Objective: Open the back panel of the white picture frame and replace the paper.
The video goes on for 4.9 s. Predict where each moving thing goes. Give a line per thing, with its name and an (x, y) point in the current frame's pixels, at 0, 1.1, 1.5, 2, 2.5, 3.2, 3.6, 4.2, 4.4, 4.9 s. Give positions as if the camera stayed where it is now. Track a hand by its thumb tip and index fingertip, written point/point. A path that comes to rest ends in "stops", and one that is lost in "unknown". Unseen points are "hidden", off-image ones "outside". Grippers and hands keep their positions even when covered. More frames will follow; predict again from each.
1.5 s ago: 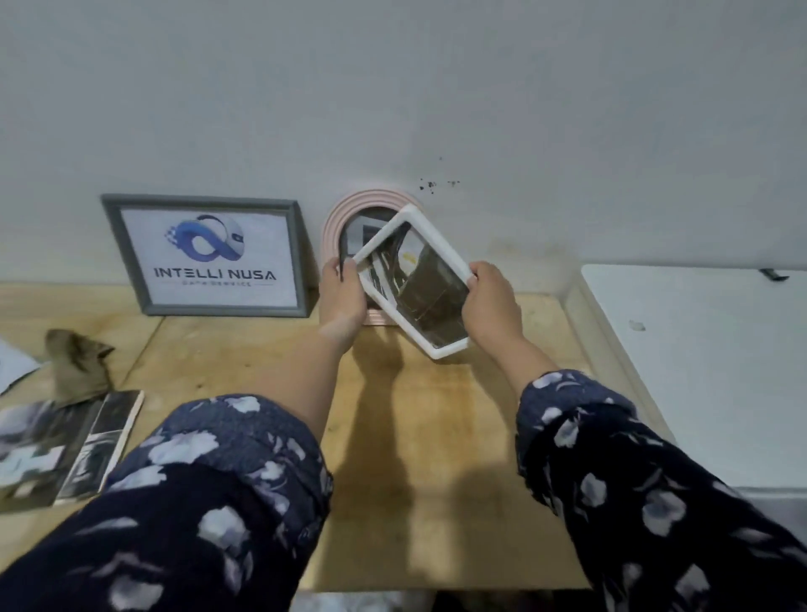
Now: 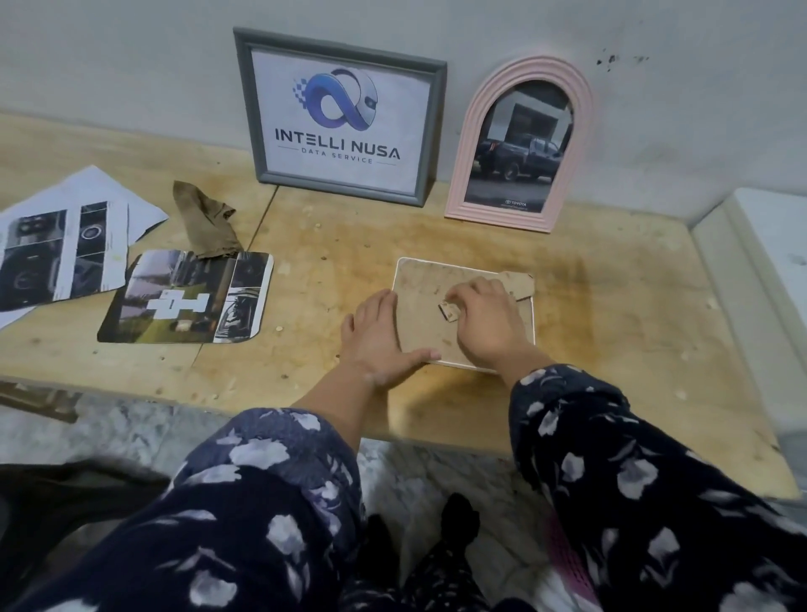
brown back panel with stand: (463, 314) (455, 309) (466, 305) (481, 308) (479, 307) (482, 305) (502, 295) (653, 325) (664, 325) (673, 334)
left hand: (440, 349)/(393, 289) (431, 358)/(388, 292) (430, 358)/(386, 302) (430, 361)/(381, 291) (433, 362)/(380, 296) (429, 359)/(385, 295) (450, 335)/(409, 272) (578, 338)/(555, 301) (583, 354)/(560, 302) (568, 331)/(563, 295)
right hand: (468, 307)/(447, 291) (431, 256)/(408, 257) (448, 251)/(417, 231) (531, 285)/(523, 263) (512, 288)/(513, 258) (519, 298)/(547, 272) (556, 309)/(571, 286) (695, 358)/(706, 345) (698, 366)/(712, 341) (681, 362)/(679, 323)

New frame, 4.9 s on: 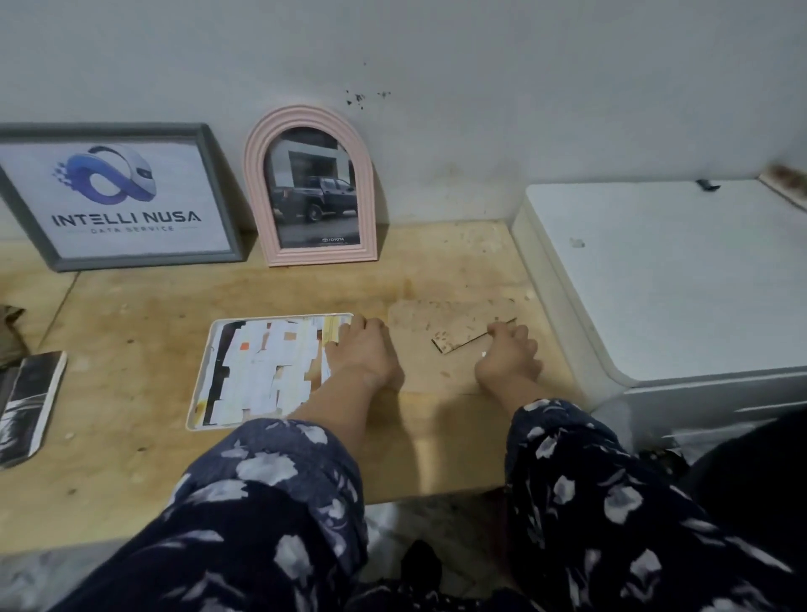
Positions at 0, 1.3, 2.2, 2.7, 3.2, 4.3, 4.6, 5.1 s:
paper covered in white patches: (271, 370) (284, 368) (217, 336) outside outside outside stops
dark car brochure paper: (23, 409) (23, 409) (23, 409) (23, 409) (23, 409) (74, 406) (103, 391) (246, 362)
left hand: (383, 359)/(378, 322) (241, 360)/(223, 337) (107, 347)/(90, 310) outside outside outside outside (147, 388)/(140, 371)
right hand: (494, 362)/(491, 323) (318, 389)/(342, 337) (277, 309)/(279, 303) (49, 347)/(29, 350) outside (25, 400)/(58, 367) (83, 372)/(99, 341) (279, 342)/(286, 315)

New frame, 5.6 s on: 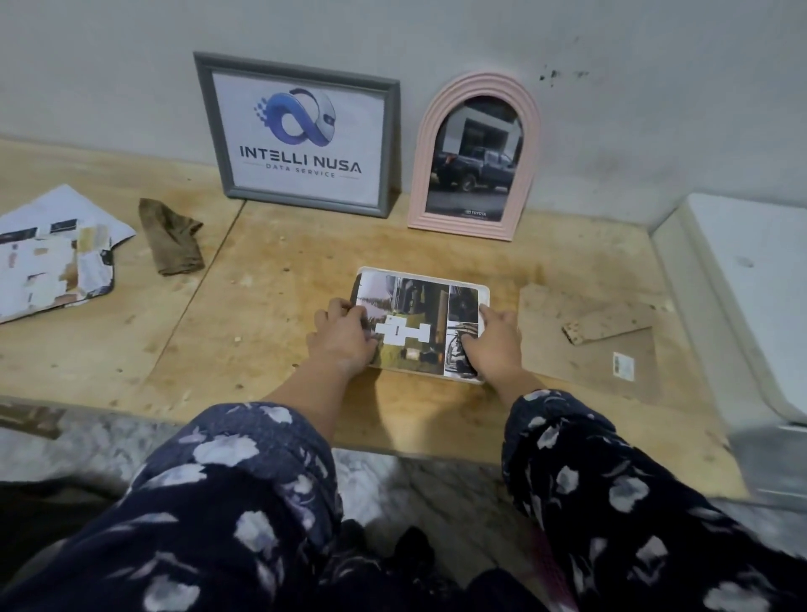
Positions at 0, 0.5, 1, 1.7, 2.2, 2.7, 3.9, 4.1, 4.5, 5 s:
brown back panel with stand: (588, 341) (588, 341) (588, 341) (561, 340) (518, 302) (414, 304) (417, 320) stops
dark car brochure paper: (415, 323) (412, 320) (420, 323) (450, 339) (450, 339) (450, 339) hidden hidden hidden hidden
left hand: (374, 334)/(365, 313) (386, 340)/(368, 312) (435, 333)/(425, 307) (547, 341)/(517, 313) (503, 328)/(473, 280) (385, 345)/(340, 286) (380, 355)/(352, 312) (379, 356)/(354, 316) (370, 353)/(348, 311) (373, 359)/(378, 281)
right hand: (467, 333)/(484, 303) (443, 352)/(472, 312) (515, 345)/(531, 327) (653, 369)/(658, 350) (614, 345)/(607, 308) (489, 352)/(492, 301) (475, 365)/(491, 319) (472, 366)/(487, 321) (469, 366)/(486, 336) (470, 366)/(483, 314)

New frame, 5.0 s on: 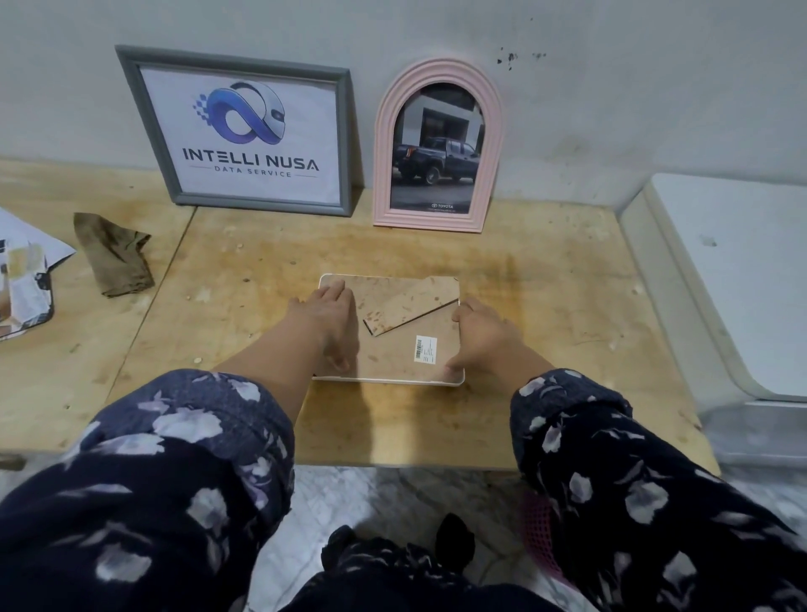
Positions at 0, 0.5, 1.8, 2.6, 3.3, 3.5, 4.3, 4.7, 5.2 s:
white picture frame: (390, 328) (390, 328) (390, 328) (390, 328) (390, 328) (390, 328) (363, 275) (275, 239) (111, 351)
dark car brochure paper: hidden hidden hidden hidden hidden hidden hidden (251, 260) (55, 373)
left hand: (345, 369)/(345, 286) (347, 368)/(355, 276) (345, 368)/(338, 300) (325, 354)/(337, 319) (349, 365)/(338, 319) (348, 363)/(341, 320) (233, 252)/(240, 258) (158, 265)/(255, 283) outside/(29, 390)
right hand: (445, 368)/(456, 313) (444, 372)/(438, 302) (453, 358)/(445, 319) (418, 364)/(402, 355) (412, 402)/(397, 393) (397, 406)/(390, 395) (369, 259)/(370, 277) (335, 203)/(304, 207) (193, 308)/(171, 309)

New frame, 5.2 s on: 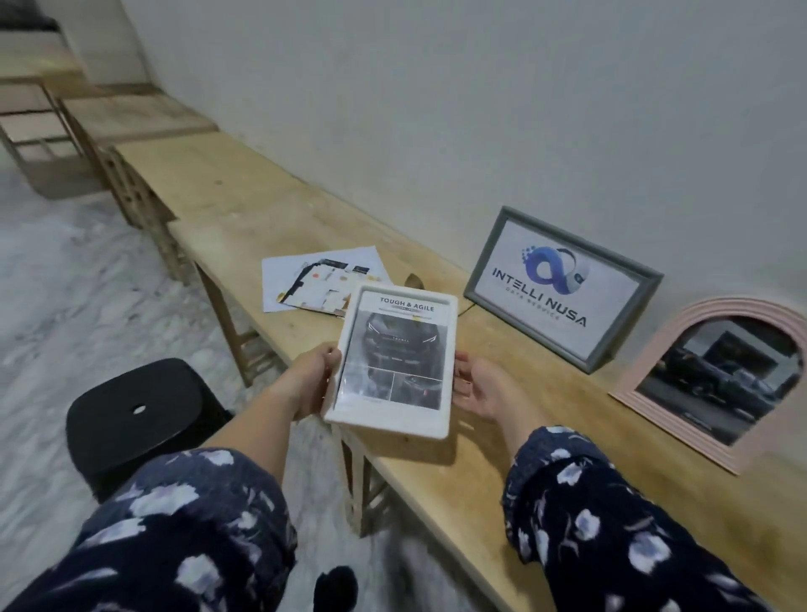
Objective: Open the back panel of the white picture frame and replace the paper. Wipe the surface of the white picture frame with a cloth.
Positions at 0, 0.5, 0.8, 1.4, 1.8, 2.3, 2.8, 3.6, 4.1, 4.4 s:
white picture frame: (392, 360) (334, 309) (339, 308) (435, 354) (470, 384) stops
dark car brochure paper: (395, 357) (333, 303) (339, 301) (434, 345) (470, 377) stops
olive brown cloth: (414, 281) (403, 290) (404, 295) (502, 365) (534, 414) (535, 358) (511, 374) (483, 434) (493, 347) (483, 368)
left hand: (333, 358)/(352, 354) (287, 302)/(296, 300) (293, 297)/(300, 296) (390, 331)/(403, 334) (429, 355)/(440, 367) (444, 415)/(420, 357) (443, 415)/(419, 363) stops
right hand: (457, 367)/(443, 359) (412, 307)/(410, 298) (405, 308)/(403, 296) (511, 336)/(514, 349) (551, 381)/(555, 394) (536, 362)/(554, 351) (535, 392)/(520, 368) (493, 450)/(476, 444) (509, 364)/(495, 355) (499, 390)/(484, 377)

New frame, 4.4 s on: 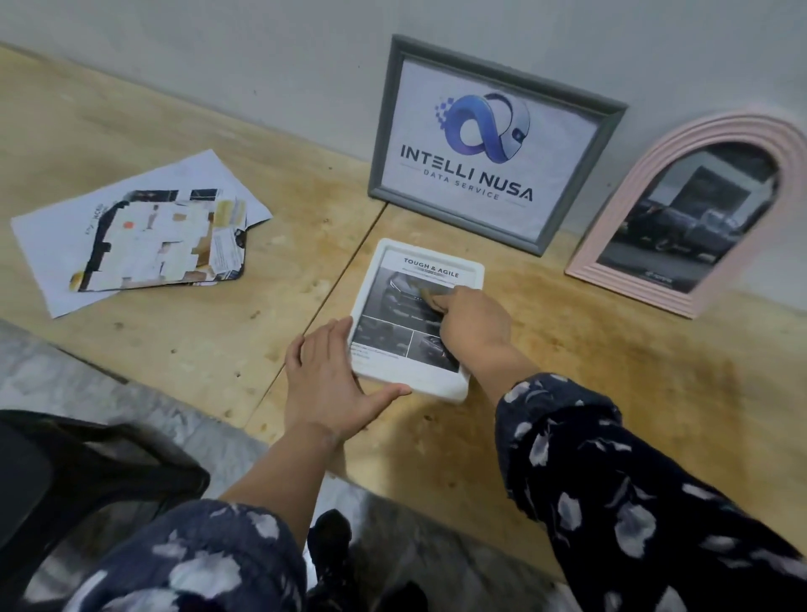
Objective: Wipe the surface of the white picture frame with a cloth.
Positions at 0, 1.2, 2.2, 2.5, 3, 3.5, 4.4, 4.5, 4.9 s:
dark car brochure paper: (415, 317) (414, 317) (403, 316) (413, 308) (406, 317) (393, 317) (411, 313) stops
olive brown cloth: (436, 300) (418, 289) (392, 263) (378, 314) (421, 298) (378, 273) (347, 370) (348, 376) (386, 391)
left hand: (408, 382)/(346, 319) (408, 380)/(347, 316) (404, 374)/(346, 309) (406, 378)/(348, 314) (394, 378)/(332, 302) (359, 360)/(323, 305) (345, 293)/(348, 302) (364, 313)/(352, 317) (351, 318)/(354, 313)
right hand: (458, 318)/(433, 304) (437, 294)/(422, 284) (408, 276)/(393, 263) (391, 322)/(370, 310) (410, 280)/(392, 287) (388, 264)/(364, 257) (329, 361)/(328, 373) (340, 367)/(341, 382) (400, 389)/(387, 405)

